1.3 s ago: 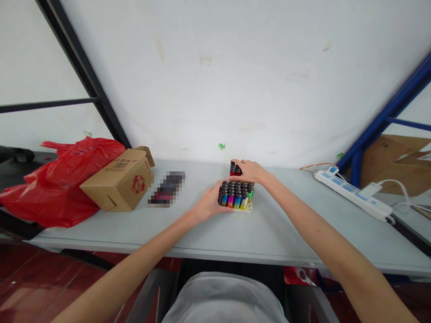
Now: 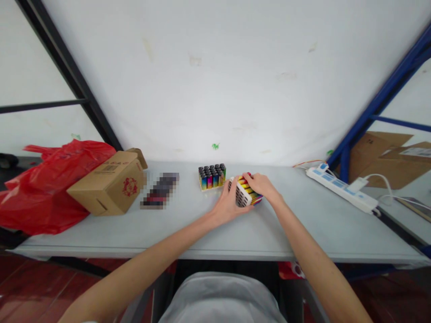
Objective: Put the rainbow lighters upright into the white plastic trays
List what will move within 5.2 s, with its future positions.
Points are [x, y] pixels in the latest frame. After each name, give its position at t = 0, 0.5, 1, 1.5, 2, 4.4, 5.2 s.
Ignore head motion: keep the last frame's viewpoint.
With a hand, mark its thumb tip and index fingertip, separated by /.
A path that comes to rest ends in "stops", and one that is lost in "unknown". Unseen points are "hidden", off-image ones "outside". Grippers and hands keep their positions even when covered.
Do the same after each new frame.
white plastic tray: [242, 196] [241, 192] [240, 192] [237, 194] [239, 192] hidden [247, 169]
bunch of rainbow lighters: [251, 190] [252, 192] [255, 191] [256, 193] [264, 192] [256, 198] [263, 198]
right hand: [243, 174]/[247, 178] [240, 177]/[240, 182] [255, 173]/[255, 181] [257, 180]/[255, 183] [242, 185]/[239, 188] [248, 178]/[246, 182] [200, 182]/[202, 165]

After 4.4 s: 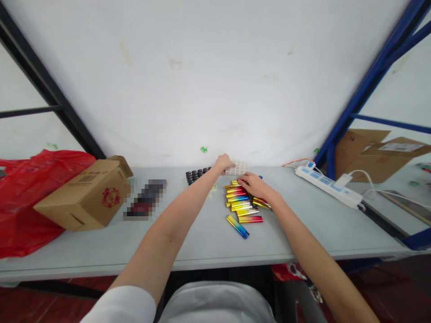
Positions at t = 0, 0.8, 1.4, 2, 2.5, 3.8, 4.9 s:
white plastic tray: [201, 187] [201, 191] [203, 190] [207, 190] [208, 192] [195, 196] [207, 172]
right hand: [238, 181]/[237, 185] [188, 187]/[190, 170] [208, 174]/[215, 176] [211, 179]/[212, 180] [230, 178]/[225, 179] [212, 193]/[213, 190] [245, 172]/[244, 168]

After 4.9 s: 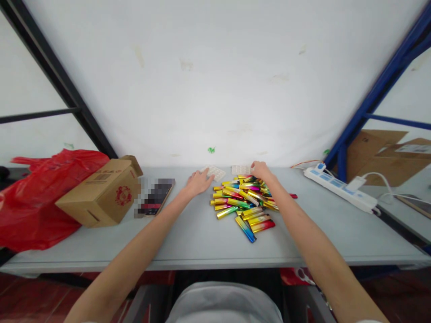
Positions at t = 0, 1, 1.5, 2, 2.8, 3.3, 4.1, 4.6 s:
white plastic tray: [242, 170] [240, 169] [190, 203] [204, 202] [220, 197] stops
blue and gold lighter: hidden hidden hidden [259, 165] [235, 184] [215, 184] [210, 183] [208, 185]
left hand: [213, 176]/[208, 170] [235, 175]/[233, 168] [183, 212]/[179, 195] [199, 214]/[199, 199] [214, 210]/[210, 190] stops
right hand: [252, 173]/[251, 168] [252, 181]/[249, 178] [253, 173]/[251, 170] [256, 156]/[256, 161] [229, 181]/[235, 190] [213, 181]/[220, 188] [210, 190]/[213, 189] [251, 242]/[253, 238]

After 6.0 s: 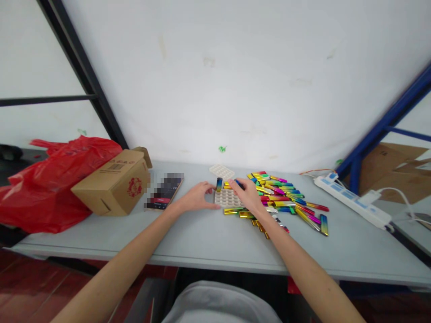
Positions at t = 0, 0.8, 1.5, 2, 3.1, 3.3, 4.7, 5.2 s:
blue and gold lighter: [240, 185] [239, 186] [231, 188] [220, 189] stops
green and gold lighter: [234, 211] [234, 211] [234, 211] [234, 211] [235, 211] [234, 210] [235, 182] [238, 187]
right hand: [229, 180]/[237, 192] [229, 183]/[236, 192] [223, 186]/[226, 191] [221, 187]/[221, 187] [233, 218]/[234, 212] [231, 215]/[231, 212] [228, 181]/[231, 188] [231, 185]/[236, 195]

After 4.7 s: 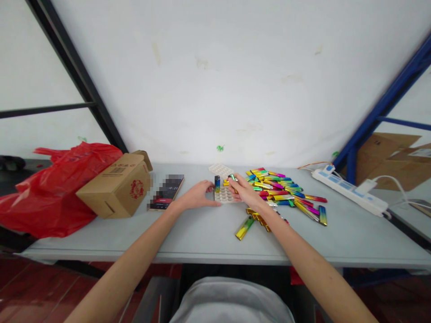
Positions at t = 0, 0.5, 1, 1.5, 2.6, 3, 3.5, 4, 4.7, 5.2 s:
green and gold lighter: [234, 179] [237, 184] [236, 184] [231, 184] [216, 188] stops
green and gold lighter: [244, 229] [244, 229] [244, 229] [244, 229] [244, 229] [243, 226] [237, 180] [235, 177] [235, 184] [234, 185]
right hand: [227, 178]/[230, 185] [229, 182]/[236, 191] [229, 182]/[234, 191] [224, 181]/[227, 187] [224, 194]/[226, 195] [250, 229]/[244, 227] [238, 178]/[238, 179] [229, 173]/[230, 180] [228, 183]/[232, 192] [226, 184]/[229, 193]

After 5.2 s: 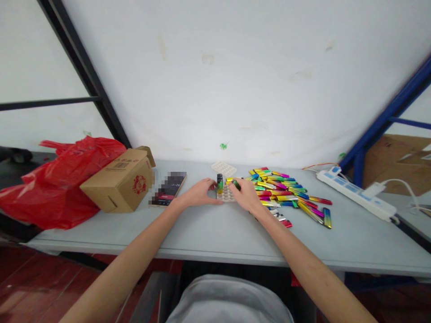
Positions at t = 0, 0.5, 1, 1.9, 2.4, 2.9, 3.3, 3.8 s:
green and gold lighter: [236, 184] [230, 184] [221, 190] stops
silver and gold lighter: hidden hidden [272, 209] [269, 202] [265, 183] [238, 178] [237, 182] [238, 183]
right hand: [228, 183]/[232, 191] [224, 183]/[228, 189] [219, 191]/[224, 192] [275, 205]/[271, 202] [269, 177]/[268, 178] [233, 174]/[239, 183] [232, 183]/[240, 193] [231, 184]/[238, 193]

